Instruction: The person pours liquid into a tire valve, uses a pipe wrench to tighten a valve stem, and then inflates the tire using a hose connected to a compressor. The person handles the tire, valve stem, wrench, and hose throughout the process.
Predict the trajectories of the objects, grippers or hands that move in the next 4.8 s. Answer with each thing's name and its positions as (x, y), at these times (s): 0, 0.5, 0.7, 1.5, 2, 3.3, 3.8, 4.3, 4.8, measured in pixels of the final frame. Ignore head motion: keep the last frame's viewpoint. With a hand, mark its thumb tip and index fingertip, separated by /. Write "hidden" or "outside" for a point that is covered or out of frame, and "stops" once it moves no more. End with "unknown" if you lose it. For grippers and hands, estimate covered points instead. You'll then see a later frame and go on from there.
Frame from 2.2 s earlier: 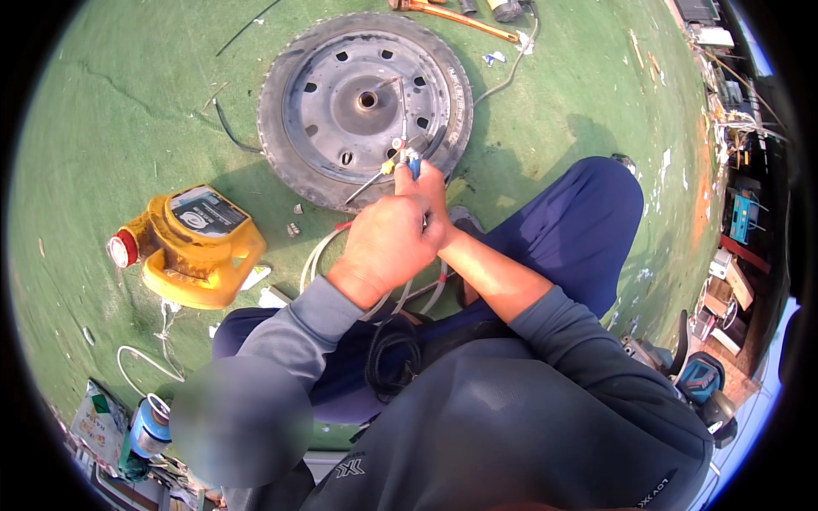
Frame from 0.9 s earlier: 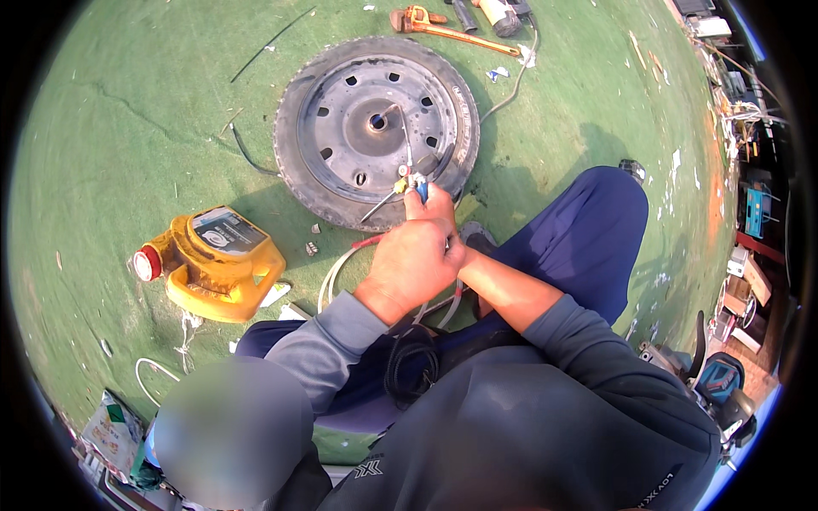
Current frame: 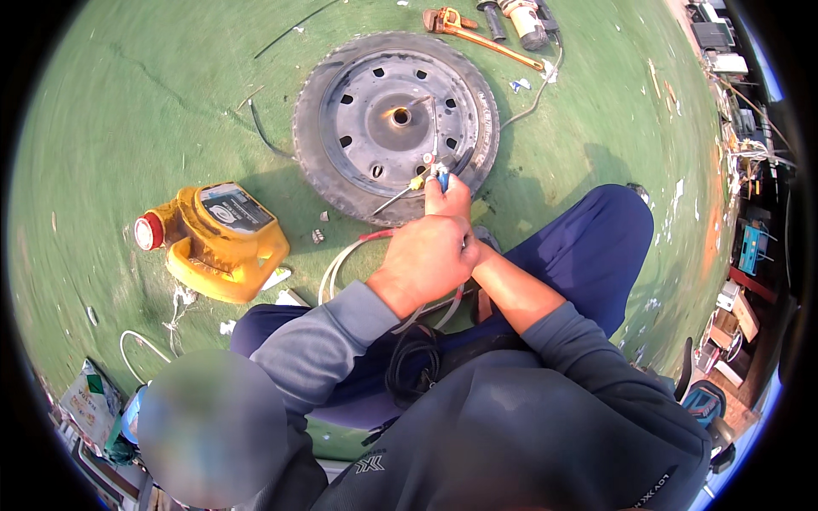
gas torch with blue handle: (438, 166) (437, 167) (440, 167) (466, 140) (461, 144) (468, 145) stops
translucent twin gas hose: (331, 268) (331, 268) (331, 268) (515, 286) (460, 127) (524, 127) stops
left hand: (466, 245)/(455, 247) (466, 246)/(453, 248) (470, 246)/(457, 248) (502, 251)/(488, 251) (501, 256)/(486, 253) (452, 220)/(447, 199) stops
right hand: (429, 178)/(432, 187) (431, 180)/(433, 189) (433, 180)/(434, 190) (485, 162)/(479, 134) (485, 163)/(469, 134) (490, 164)/(475, 135) (484, 161)/(472, 132) stops

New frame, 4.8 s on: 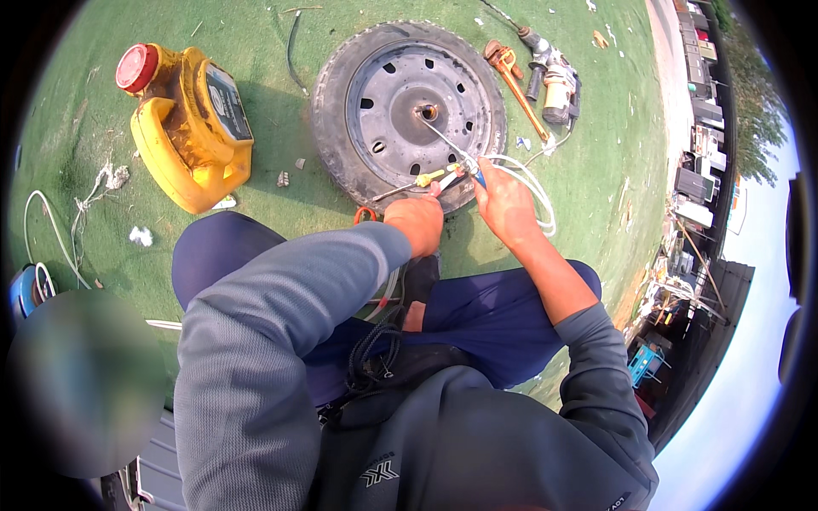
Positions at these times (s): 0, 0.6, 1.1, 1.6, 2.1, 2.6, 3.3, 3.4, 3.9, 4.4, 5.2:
gas torch with blue handle: (470, 166) (482, 161) (722, 52) (638, 5) (275, 32) (179, 413) (105, 107) (72, 127) (73, 138) stops
translucent twin gas hose: (527, 176) (550, 203) (576, 169) (584, 42) (520, 264) (553, 358) (272, 180) (237, 213) (168, 202) stops
blue oxygen cylinder's valve knob: hidden hidden hidden (53, 288) (53, 288) (53, 288) (53, 288) (53, 288) (74, 278) (73, 276) (78, 285)
left hand: (421, 232)/(421, 202) (421, 232)/(424, 190) (430, 219)/(429, 199) (572, 201)/(556, 203) unknown
right hand: (477, 184)/(483, 161) (488, 180)/(499, 159) (742, 110)/(731, 122) (535, 128)/(534, 137) (136, 397)/(293, 392) unknown

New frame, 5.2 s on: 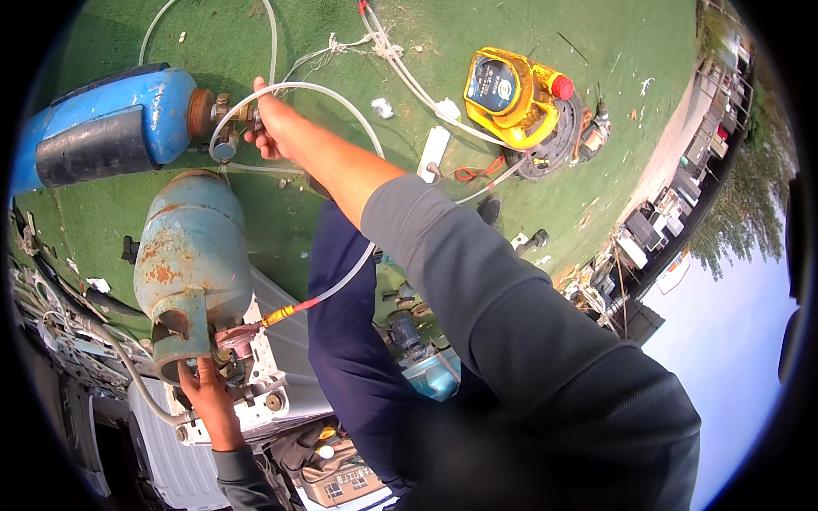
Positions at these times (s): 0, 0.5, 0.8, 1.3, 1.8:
blue oxygen cylinder's valve knob: (254, 115) (241, 119) (247, 136) stops
left hand: (198, 353)/(190, 347) (193, 355)/(183, 348) (185, 345)/(184, 347) (380, 404)/(380, 399) (474, 316)/(459, 306)
right hand: (256, 87)/(249, 116) (249, 87)/(242, 118) (248, 130)/(253, 157) (540, 215)/(532, 210) (598, 238)/(591, 238)

